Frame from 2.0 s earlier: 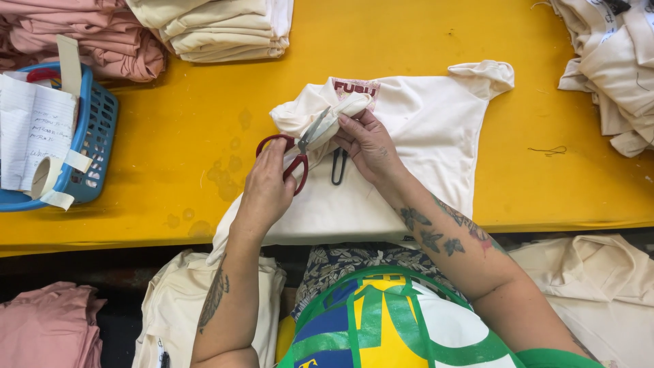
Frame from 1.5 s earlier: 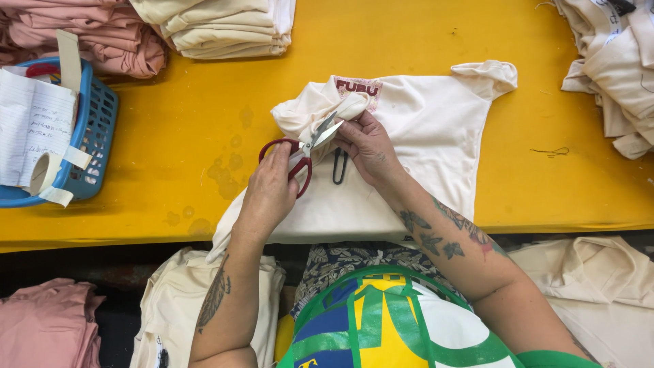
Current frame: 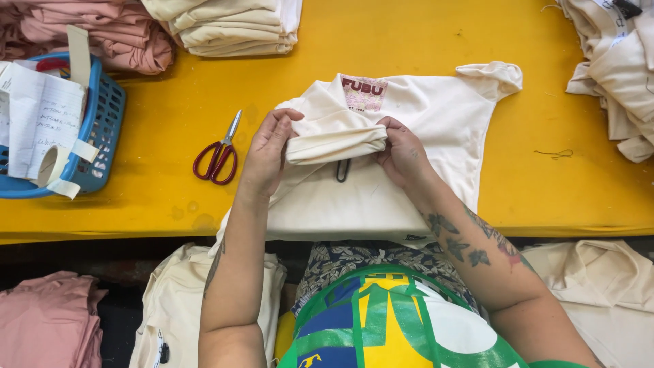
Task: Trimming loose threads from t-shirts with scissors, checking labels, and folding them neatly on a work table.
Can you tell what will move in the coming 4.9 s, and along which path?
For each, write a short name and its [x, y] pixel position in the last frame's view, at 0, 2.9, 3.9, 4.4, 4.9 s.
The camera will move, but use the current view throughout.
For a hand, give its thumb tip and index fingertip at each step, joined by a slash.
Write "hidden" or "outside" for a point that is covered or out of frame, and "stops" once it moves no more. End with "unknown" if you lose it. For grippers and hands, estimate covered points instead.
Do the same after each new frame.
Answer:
cream FUBU t-shirt: [373, 164] [418, 111] [396, 145] [402, 143] [391, 145]
left hand: [284, 119]/[295, 117] [249, 175]/[254, 157] [387, 102]/[391, 97] [379, 74]/[382, 73] [379, 119]/[382, 115]
right hand: [378, 136]/[380, 133] [616, 172]/[613, 175] [466, 98]/[470, 67] [425, 121]/[420, 122] [388, 118]/[386, 116]

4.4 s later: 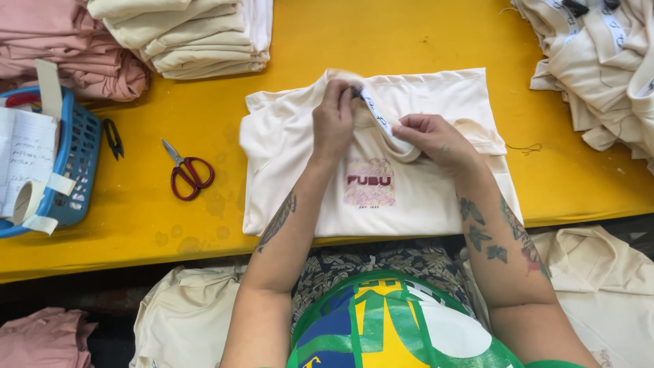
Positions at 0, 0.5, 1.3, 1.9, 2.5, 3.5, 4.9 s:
cream FUBU t-shirt: [376, 153] [364, 157] [355, 162] [363, 164] [369, 160] [365, 152] [371, 153]
red-handled scissors: [186, 170] [186, 170] [171, 172] [225, 152] stops
black thread snips: [113, 139] [113, 139] [113, 139] [113, 139] [163, 133] [249, 112] [343, 148]
left hand: [347, 91]/[350, 88] [350, 133]/[353, 129] [201, 123]/[197, 115] [161, 149]/[162, 143] [154, 137]/[156, 139] [263, 140]/[262, 116] [344, 149]/[346, 136]
right hand: [396, 131]/[392, 132] [360, 131]/[358, 129] [361, 139]/[359, 142] [375, 137]/[372, 137] [370, 139]/[365, 140] [368, 132]/[363, 136] [367, 131]/[361, 134]

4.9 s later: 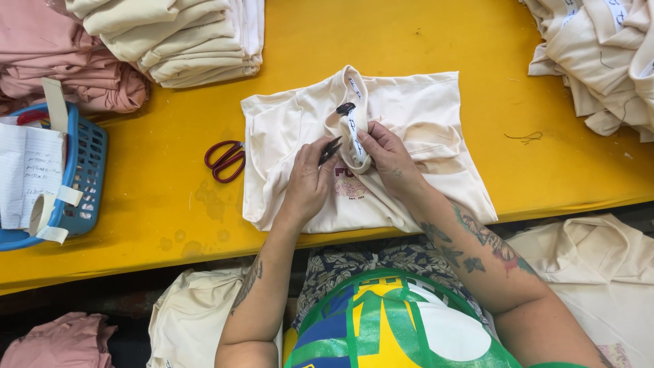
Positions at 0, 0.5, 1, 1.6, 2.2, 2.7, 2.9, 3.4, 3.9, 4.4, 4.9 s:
black thread snips: [329, 151] [342, 145] [345, 143] [347, 141] [347, 142] [345, 141] [324, 146] [324, 157] [330, 141] [340, 145] [342, 144]
left hand: [332, 152]/[335, 139] [342, 152]/[346, 130] [342, 149]/[348, 129] [343, 149]/[348, 132] [343, 151]/[346, 129] [342, 148]/[349, 133] [337, 143]/[336, 126] [342, 152]/[340, 147] [334, 148]/[335, 124] [342, 151]/[345, 130] [341, 150]/[347, 133]

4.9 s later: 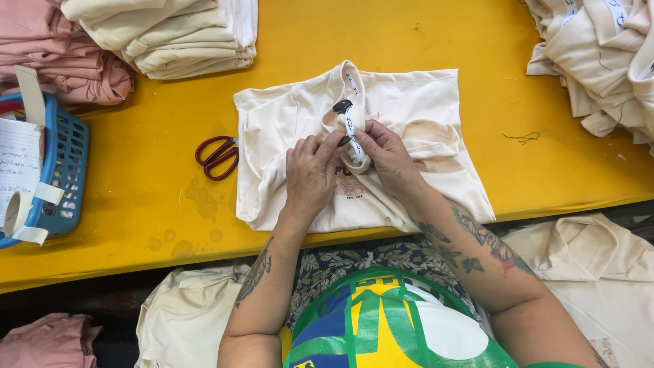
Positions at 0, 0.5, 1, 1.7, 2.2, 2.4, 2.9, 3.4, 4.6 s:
black thread snips: [342, 142] [340, 141] [341, 142] [328, 148] [331, 158] [325, 161] [319, 155] [325, 157] [335, 146]
left hand: [339, 148]/[345, 130] [339, 149]/[342, 127] [341, 148]/[344, 125] [342, 145]/[340, 123] [344, 147]/[339, 141] [342, 154]/[341, 151] [339, 146]/[339, 139] [342, 152]/[336, 140] [355, 151]/[343, 128]

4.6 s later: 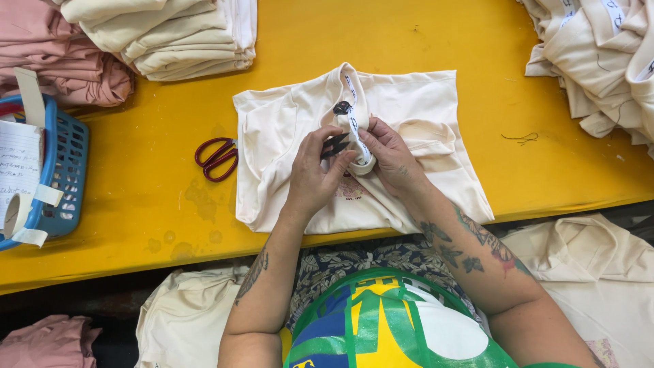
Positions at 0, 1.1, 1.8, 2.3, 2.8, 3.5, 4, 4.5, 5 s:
black thread snips: [334, 146] [336, 168] [328, 164] [341, 163] [338, 143] [347, 140] [322, 153] [320, 158] [338, 142]
left hand: [354, 151]/[342, 128] [345, 146]/[343, 141] [343, 145]/[343, 140] [342, 147]/[342, 146] [342, 146]/[339, 123] [347, 147]/[346, 129] [341, 141]/[339, 133] [340, 147]/[342, 145] [344, 147]/[339, 123]
right hand: [359, 130]/[355, 128] [355, 138]/[355, 142] [351, 136]/[348, 140] [352, 138]/[349, 143] [359, 130]/[353, 130] [357, 134]/[352, 135] [348, 136]/[345, 134] [348, 135]/[344, 132] [361, 131]/[355, 129]

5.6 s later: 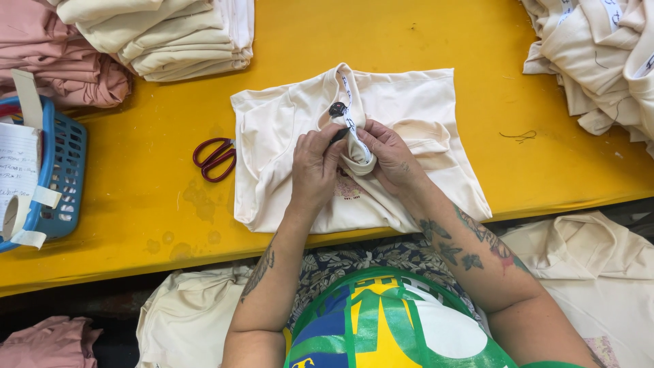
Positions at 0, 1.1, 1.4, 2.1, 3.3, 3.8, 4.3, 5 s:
black thread snips: [339, 136] [330, 159] [320, 172] [327, 174] [337, 152] [340, 150] stops
left hand: [340, 140]/[344, 125] [353, 162]/[346, 145] [344, 155]/[343, 149] [339, 159]/[340, 157] [339, 159]/[338, 134] stops
right hand: [358, 132]/[351, 129] [354, 130]/[350, 130] [353, 137]/[350, 138] [345, 142]/[345, 139] [356, 130]/[352, 136] stops

